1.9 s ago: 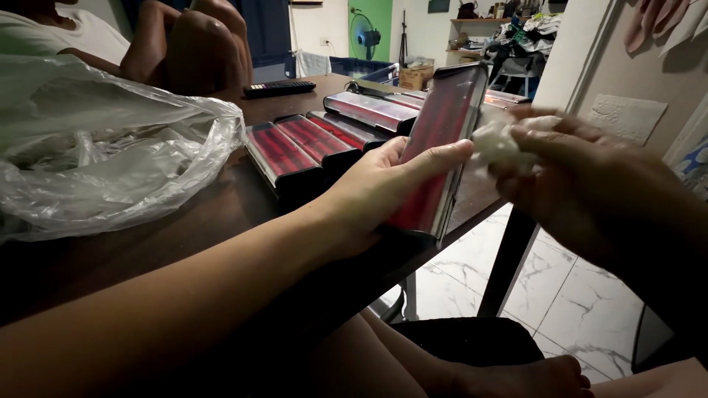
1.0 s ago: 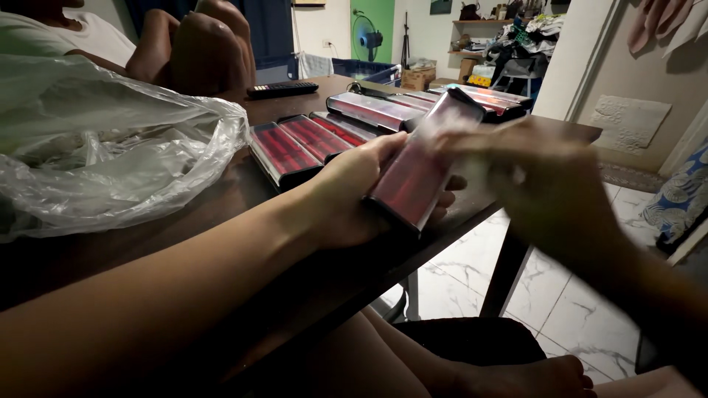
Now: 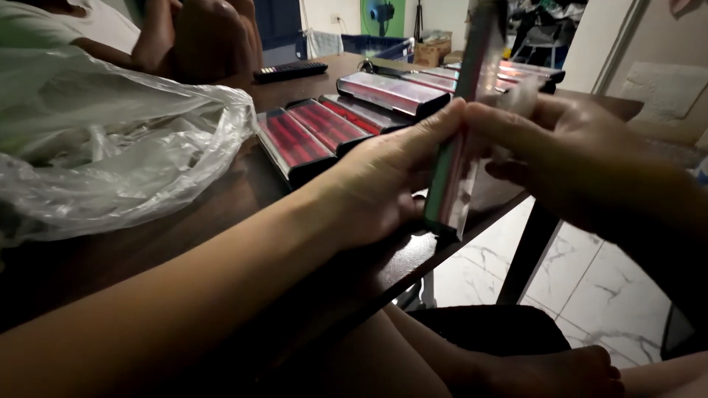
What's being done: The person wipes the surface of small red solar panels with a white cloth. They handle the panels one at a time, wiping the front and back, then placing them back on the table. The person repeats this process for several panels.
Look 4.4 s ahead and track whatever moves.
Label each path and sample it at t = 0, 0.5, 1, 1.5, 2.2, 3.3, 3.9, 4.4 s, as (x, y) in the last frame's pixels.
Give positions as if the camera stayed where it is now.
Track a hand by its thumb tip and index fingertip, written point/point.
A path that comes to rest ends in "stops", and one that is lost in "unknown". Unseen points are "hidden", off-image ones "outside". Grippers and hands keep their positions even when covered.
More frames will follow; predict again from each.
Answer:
red solar panel with black ends: (466, 122) (459, 123) (446, 126) (449, 129) (450, 130) (397, 62) (357, 95) (349, 109)
crumpled white cloth: (511, 111) (501, 102) (455, 144) (477, 140) (488, 108) (463, 110) (428, 108) (412, 120)
left hand: (447, 106)/(472, 138) (406, 83)/(432, 112) (413, 96)/(439, 121) (420, 93)/(460, 123) (420, 93)/(460, 125) (360, 51)/(383, 69) (336, 85)/(345, 97) (325, 95)/(329, 110)
right hand: (476, 123)/(485, 146) (476, 120)/(475, 134) (477, 160)/(458, 143) (498, 154)/(454, 136) (508, 141)/(464, 106) (453, 108)/(455, 75) (398, 118)/(400, 100) (387, 131)/(394, 113)

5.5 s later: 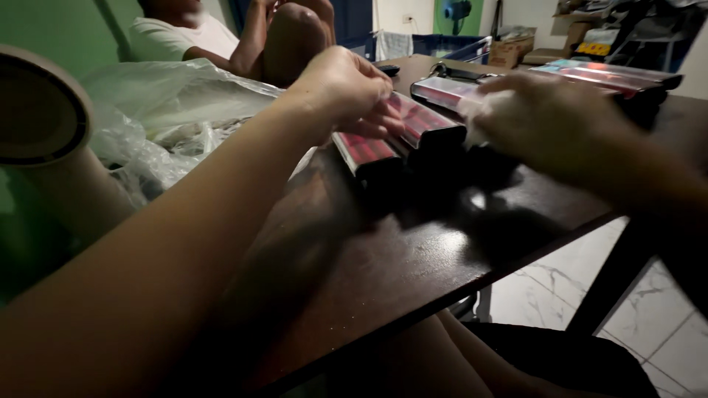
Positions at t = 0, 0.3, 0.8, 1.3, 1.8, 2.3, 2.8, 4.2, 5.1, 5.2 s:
red solar panel with black ends: (420, 122) (407, 116) stops
red solar panel with black ends: hidden hidden hidden hidden hidden hidden hidden (182, 118) (420, 123) (427, 127)
crumpled white cloth: (482, 113) (379, 52) (149, 127) (155, 155) (172, 146) (169, 148) (188, 149) (238, 105) (520, 146) (529, 152)
translucent plastic bag: (177, 127) (177, 127) (119, 141) (140, 143) (154, 143) (112, 149) (114, 149) (156, 137) (210, 147) (210, 147)
left hand: (387, 84)/(390, 92) (298, 64)/(306, 72) (155, 164)/(157, 145) (169, 186)/(188, 173) (189, 184)/(206, 176) (199, 179)/(217, 178) (201, 178)/(216, 176) (220, 141)/(150, 142) (373, 97)/(413, 106) (373, 100)/(412, 109)
right hand: (477, 132)/(481, 120) (369, 79)/(373, 74) (144, 143)/(177, 148) (109, 145)/(148, 164) (157, 153)/(167, 145) (154, 144)/(158, 145) (186, 154)/(172, 148) (202, 99)/(209, 116) (469, 124)/(470, 160) (472, 128)/(477, 168)

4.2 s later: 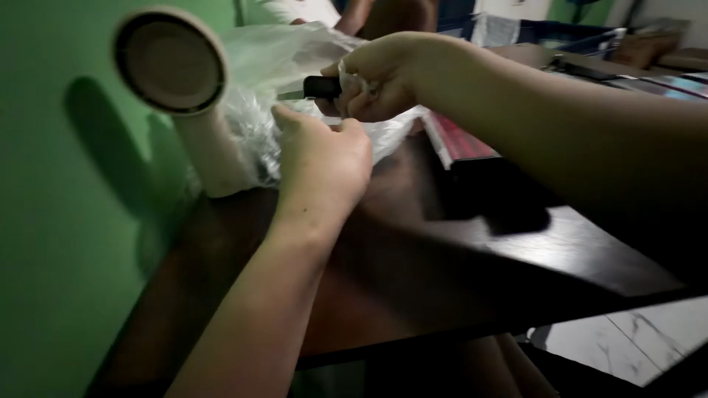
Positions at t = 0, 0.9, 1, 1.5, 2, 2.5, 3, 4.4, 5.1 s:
red solar panel with black ends: (304, 90) (573, 129) (580, 135) outside outside (663, 221) (668, 194) (644, 190) (645, 188)
crumpled white cloth: (356, 84) outside outside outside outside outside (661, 220) (690, 177) (652, 210)
translucent plastic bag: (304, 105) (373, 132) stops
left hand: (344, 117)/(280, 108) (521, 92)/(565, 108) (519, 95)/(561, 111) (679, 142)/outside (696, 153)/outside (683, 156)/outside (653, 143)/outside (634, 139)/(696, 179) (630, 144)/(688, 177)
right hand: (325, 74)/(328, 91) (647, 139)/(630, 183) (649, 145)/(637, 194) outside outside outside (706, 254)/(701, 235) (705, 212)/(698, 193) (686, 224)/(679, 218)

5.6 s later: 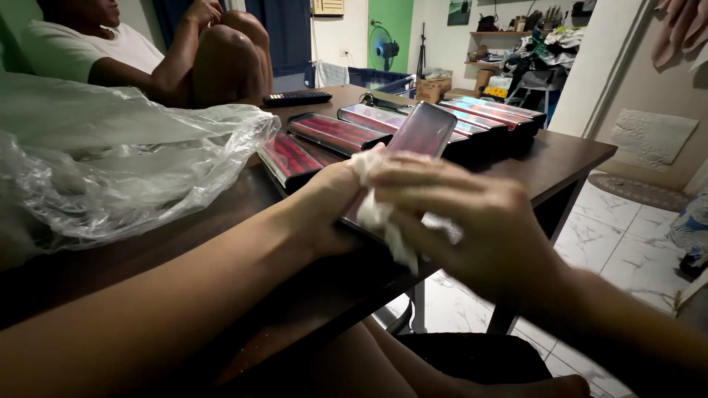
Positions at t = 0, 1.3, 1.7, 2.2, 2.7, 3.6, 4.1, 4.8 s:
red solar panel with black ends: (400, 171) (396, 179) (394, 185) (393, 186) (393, 185) (397, 187) (406, 172) (424, 196)
crumpled white cloth: (382, 205) (419, 143) (421, 151) (421, 147) (425, 150) (427, 149) (467, 116) (438, 164)
left hand: (385, 143)/(419, 161) (387, 148)/(423, 166) (383, 148)/(421, 163) (384, 146)/(423, 161) (385, 145)/(424, 161) (388, 148)/(426, 165) (391, 143)/(428, 168) (408, 149)/(443, 164)
right hand: (399, 210)/(394, 202) (427, 146)/(414, 135) (424, 161)/(414, 146) (427, 156)/(417, 144) (433, 160)/(422, 149) (431, 155)/(421, 151) (488, 128)/(478, 112) (454, 163)/(443, 159)

